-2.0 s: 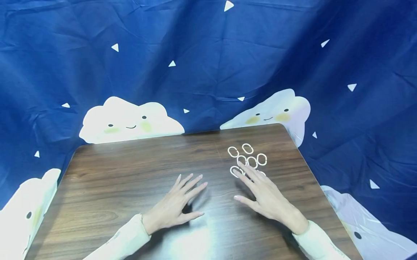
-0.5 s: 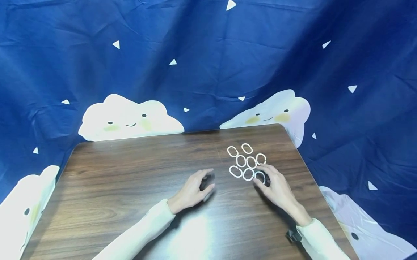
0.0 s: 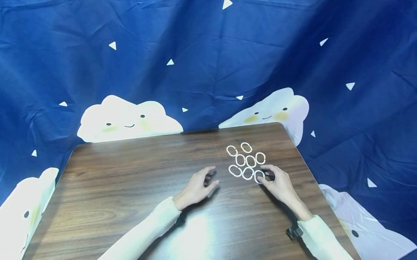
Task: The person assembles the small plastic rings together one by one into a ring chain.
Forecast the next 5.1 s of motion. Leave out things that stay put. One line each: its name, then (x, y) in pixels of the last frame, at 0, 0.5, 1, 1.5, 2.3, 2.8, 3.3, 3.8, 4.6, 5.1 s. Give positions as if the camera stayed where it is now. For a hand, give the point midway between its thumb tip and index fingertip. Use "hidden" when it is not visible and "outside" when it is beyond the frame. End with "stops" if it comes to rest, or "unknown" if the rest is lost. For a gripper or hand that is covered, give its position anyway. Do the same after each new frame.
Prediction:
left hand: (221, 174) (226, 171) (230, 169) (233, 169) (239, 169) (242, 170) (241, 171) (240, 171) (236, 168) (234, 168)

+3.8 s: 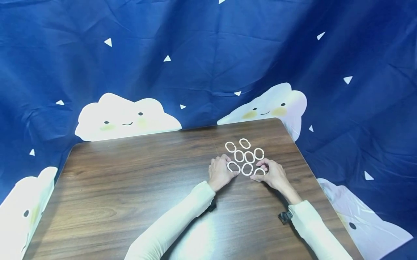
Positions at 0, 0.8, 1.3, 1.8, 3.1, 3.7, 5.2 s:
white plastic oval ring: (234, 168) (232, 167) (230, 168) (230, 170) (221, 180) (219, 182) (222, 188)
white plastic oval ring: (259, 174) (260, 176) (261, 178) (260, 178) (248, 178) (243, 177) (231, 182)
left hand: (239, 167) (235, 165) (233, 165) (232, 165) (223, 174) (223, 177) (225, 182)
right hand: (259, 172) (265, 170) (267, 171) (267, 172) (257, 175) (252, 175) (241, 179)

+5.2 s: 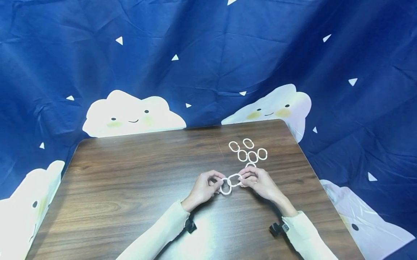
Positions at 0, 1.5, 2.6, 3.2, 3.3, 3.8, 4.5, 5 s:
white plastic oval ring: (225, 186) (229, 188) (228, 189) (229, 198) (228, 198) (229, 201) stops
white plastic oval ring: (235, 181) (232, 182) (232, 182) (233, 186) (233, 186) (233, 189) stops
left hand: (228, 180) (231, 182) (232, 183) (231, 190) (231, 190) (231, 193) (231, 190) (232, 186)
right hand: (245, 178) (241, 179) (241, 178) (241, 181) (241, 181) (240, 184) stops

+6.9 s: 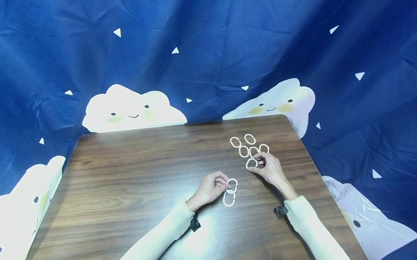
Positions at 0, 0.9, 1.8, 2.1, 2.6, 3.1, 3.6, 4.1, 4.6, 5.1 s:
white plastic oval ring: (251, 165) (250, 167) (249, 168) (247, 169) (245, 171) (243, 172) (242, 173) (240, 176) (237, 177) (236, 178)
right hand: (256, 163) (254, 165) (252, 166) (254, 163) (253, 165) (252, 168) (250, 170) (249, 172) (246, 173) (245, 174)

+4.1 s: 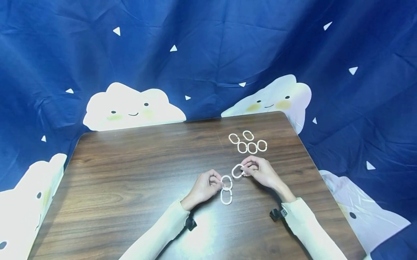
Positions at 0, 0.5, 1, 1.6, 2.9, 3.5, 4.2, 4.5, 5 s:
white plastic oval ring: (238, 171) (236, 172) (235, 173) (232, 175) (230, 179) (231, 180) (228, 178) (229, 176) (231, 175)
right hand: (247, 168) (244, 169) (243, 169) (241, 171) (238, 174) (237, 175) (236, 174) (237, 172) (238, 170)

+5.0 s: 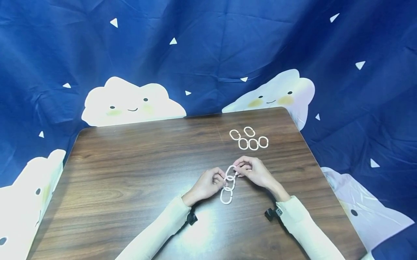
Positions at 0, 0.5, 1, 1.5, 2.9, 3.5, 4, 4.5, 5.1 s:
left hand: (230, 181) (228, 180) (230, 176) (233, 171) (232, 174) stops
right hand: (239, 168) (239, 167) (240, 167) (239, 167) (257, 148) (262, 143) stops

